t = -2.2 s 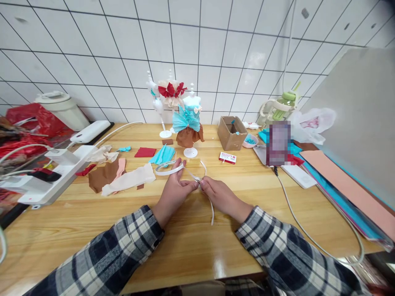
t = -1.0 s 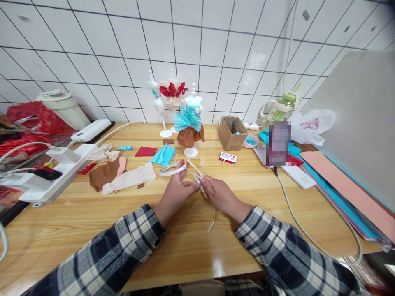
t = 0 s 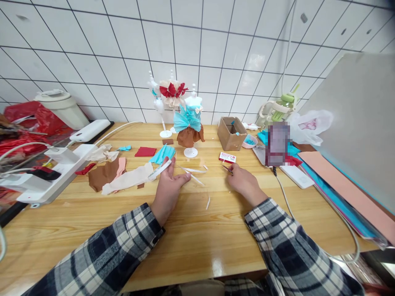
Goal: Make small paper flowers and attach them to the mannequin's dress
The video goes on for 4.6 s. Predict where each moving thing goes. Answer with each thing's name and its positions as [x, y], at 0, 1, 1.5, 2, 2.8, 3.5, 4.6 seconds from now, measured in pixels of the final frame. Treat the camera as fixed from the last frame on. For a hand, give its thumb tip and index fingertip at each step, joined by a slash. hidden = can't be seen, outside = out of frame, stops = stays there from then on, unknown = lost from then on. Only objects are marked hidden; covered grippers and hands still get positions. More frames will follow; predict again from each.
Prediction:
white tape roll: [160, 169] [175, 172] [173, 172] [175, 171] [176, 172] [176, 172] [171, 172]
black thread snips: [228, 169] [215, 174] [199, 182] [199, 180] [199, 179] [199, 179] [231, 168]
thin white tape strip: [196, 171] [202, 177] [205, 167] [205, 166] [206, 167] [208, 165] [206, 169]
thin white tape strip: [206, 191] [211, 213] [214, 210] [217, 214] [217, 215] [208, 215] [207, 212]
left hand: [191, 174]/[170, 154] [202, 184]/[183, 159] [202, 185]/[182, 159] [203, 188]/[187, 161] [204, 188]/[188, 159] [203, 182]/[185, 160] [200, 181]/[182, 158]
right hand: [231, 176]/[230, 171] [208, 178]/[207, 166] [202, 183]/[204, 192] [202, 182]/[204, 190] [201, 182]/[203, 192] [202, 182]/[204, 190] [227, 170]/[227, 171]

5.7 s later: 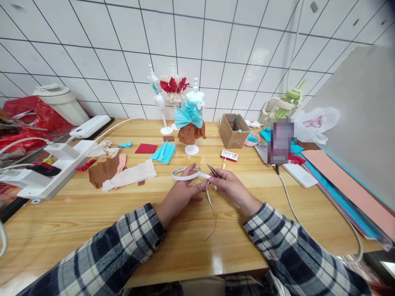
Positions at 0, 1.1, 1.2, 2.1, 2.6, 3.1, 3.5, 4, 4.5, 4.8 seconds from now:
white tape roll: [186, 173] [177, 171] [177, 170] [177, 170] [177, 170] [171, 169] [175, 170] stops
black thread snips: [214, 173] [210, 182] [210, 181] [207, 186] [208, 183] [204, 177] [202, 180] stops
thin white tape strip: [221, 169] [223, 170] [222, 169] [221, 172] [222, 170] [213, 166] [212, 164] [207, 162] stops
thin white tape strip: [214, 213] [216, 203] [217, 203] [220, 210] [218, 203] [218, 207] [203, 191] stops
left hand: [208, 183]/[194, 162] [201, 181]/[184, 157] [200, 179]/[183, 156] [199, 182]/[181, 155] [199, 183]/[184, 157] [195, 175]/[177, 154] [200, 179]/[180, 154] stops
right hand: [208, 179]/[211, 181] [203, 186]/[202, 181] [204, 185]/[203, 179] [203, 191]/[198, 182] [208, 187]/[201, 173] [208, 179]/[207, 189] [204, 182]/[206, 193] [203, 183]/[204, 190] stops

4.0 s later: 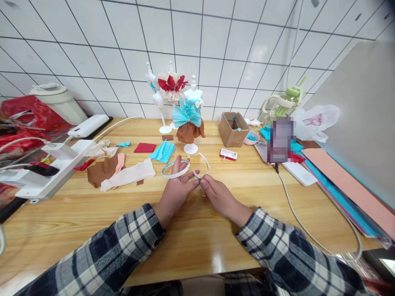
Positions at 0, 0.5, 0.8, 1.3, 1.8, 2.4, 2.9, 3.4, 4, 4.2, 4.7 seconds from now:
white tape roll: [176, 169] [175, 170] [175, 170] [176, 169] [178, 170] [180, 171] [181, 170] [175, 171] [187, 173] [188, 175] [175, 171]
black thread snips: [199, 179] [200, 178] [200, 179] [203, 175] [200, 178] [202, 176] [202, 175] [223, 166] [219, 171] [217, 171] [199, 180]
thin white tape strip: [206, 161] [205, 162] [205, 162] [202, 156] [208, 161] [205, 161] [195, 160] [205, 161] stops
thin white tape strip: [204, 193] [204, 193] [202, 191] [205, 194] [204, 194] [205, 195] [205, 196] [217, 195] [219, 195] [220, 196] [204, 196]
left hand: [201, 179]/[181, 155] [201, 179]/[180, 155] [202, 179]/[179, 155] [201, 181]/[179, 156] [204, 181]/[182, 157] [206, 182]/[184, 158] [204, 184]/[181, 158] [199, 180]/[178, 157] [209, 193]/[192, 161] [208, 193]/[193, 161] [204, 182]/[189, 159]
right hand: [202, 182]/[203, 189] [201, 182]/[201, 189] [201, 181]/[201, 189] [205, 178]/[207, 186] [203, 180]/[203, 188] [203, 179]/[206, 188] [204, 178]/[207, 187] [217, 169]/[217, 168] [210, 176]/[210, 177] [213, 179]/[210, 168] [203, 181]/[204, 189]

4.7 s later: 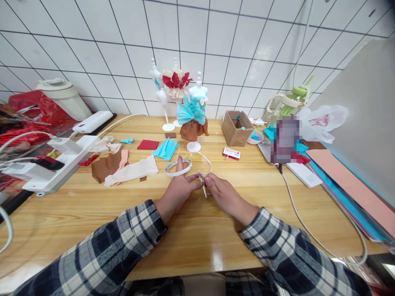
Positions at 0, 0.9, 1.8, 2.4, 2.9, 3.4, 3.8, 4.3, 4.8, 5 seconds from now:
white tape roll: [178, 168] [185, 171] [189, 170] [188, 169] [185, 149] [183, 153] [173, 152] [172, 154] [185, 157] [186, 155]
black thread snips: [202, 178] [202, 174] [208, 175] [204, 175] [205, 172] [191, 191] [222, 179] [201, 161] [198, 170] [206, 164]
thin white tape strip: [207, 160] [195, 166] [198, 166] [200, 158] [204, 158] [190, 171] [186, 167] [177, 152] [176, 162] [176, 162]
thin white tape strip: [207, 194] [209, 196] [211, 195] [207, 194] [210, 187] [228, 195] [214, 189] stops
left hand: [207, 180]/[192, 157] [213, 188]/[193, 157] [211, 189]/[201, 160] [203, 176]/[204, 165] [189, 160]/[193, 159] [183, 156]/[186, 155] [171, 150]/[179, 152] [194, 171]/[190, 149] [202, 179]/[195, 151] [203, 179]/[197, 153]
right hand: [206, 179]/[206, 187] [205, 178]/[207, 185] [208, 175]/[211, 186] [207, 175]/[205, 184] [209, 173]/[200, 177] [196, 190]/[191, 202] [227, 174]/[218, 183] [199, 148]/[211, 164] [200, 158]/[211, 168] [204, 156]/[214, 166]

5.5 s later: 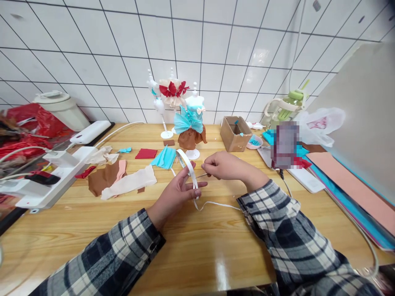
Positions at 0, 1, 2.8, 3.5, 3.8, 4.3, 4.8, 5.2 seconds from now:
white tape roll: [186, 166] [169, 160] [163, 158] [163, 157] [162, 158] [164, 159] [161, 160] [171, 162]
black thread snips: [203, 175] [204, 167] [212, 164] stops
thin white tape strip: [176, 173] [194, 168] hidden [251, 184] [253, 182] [256, 185] [261, 182] [261, 182]
thin white tape strip: [216, 203] [210, 202] [215, 202] [214, 203] [213, 203] [214, 204] [211, 202] [202, 197]
left hand: [204, 192]/[195, 161] [194, 179]/[178, 154] [190, 175]/[173, 152] [191, 176]/[176, 153] [191, 176]/[178, 154] [192, 177]/[178, 154] [193, 178]/[180, 154] [198, 182]/[183, 154]
right hand: [204, 168]/[214, 177] [204, 164]/[208, 168] unknown

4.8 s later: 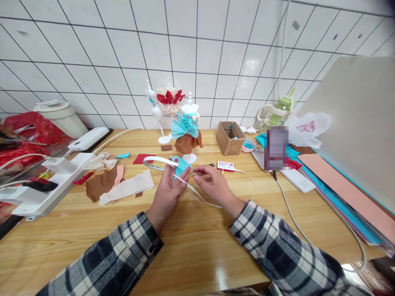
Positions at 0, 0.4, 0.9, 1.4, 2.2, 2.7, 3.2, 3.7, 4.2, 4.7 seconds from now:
white tape roll: [160, 164] [169, 165] [175, 162] [154, 153] [150, 160] [147, 166] stops
black thread snips: [209, 166] [209, 166] [209, 166] [209, 166] [209, 166] [209, 166] [211, 186] [216, 169] [213, 186] [215, 176]
thin white tape strip: [207, 202] [198, 197] [271, 188] [248, 187] [243, 205] [238, 182] stops
cream crepe paper piece: [128, 187] [128, 187] [128, 187] [128, 187] [128, 187] [140, 181] [136, 165] [198, 183] [191, 194] [191, 189]
left hand: [190, 181]/[178, 158] [195, 184]/[181, 158] [185, 173]/[187, 166] [148, 164]/[150, 164] [145, 160]/[145, 156] [141, 185]/[136, 186] [132, 162]/[135, 160] [191, 192]/[193, 191] [192, 197]/[188, 195] [190, 199]/[182, 197]
right hand: [196, 176]/[194, 170] [188, 182]/[189, 183] [247, 159]/[242, 162] [234, 163]/[234, 161] [223, 166]/[222, 165] [199, 191]/[195, 176] [209, 181]/[206, 182] [204, 175]/[201, 181] [199, 188]/[201, 188] [206, 179]/[203, 175]

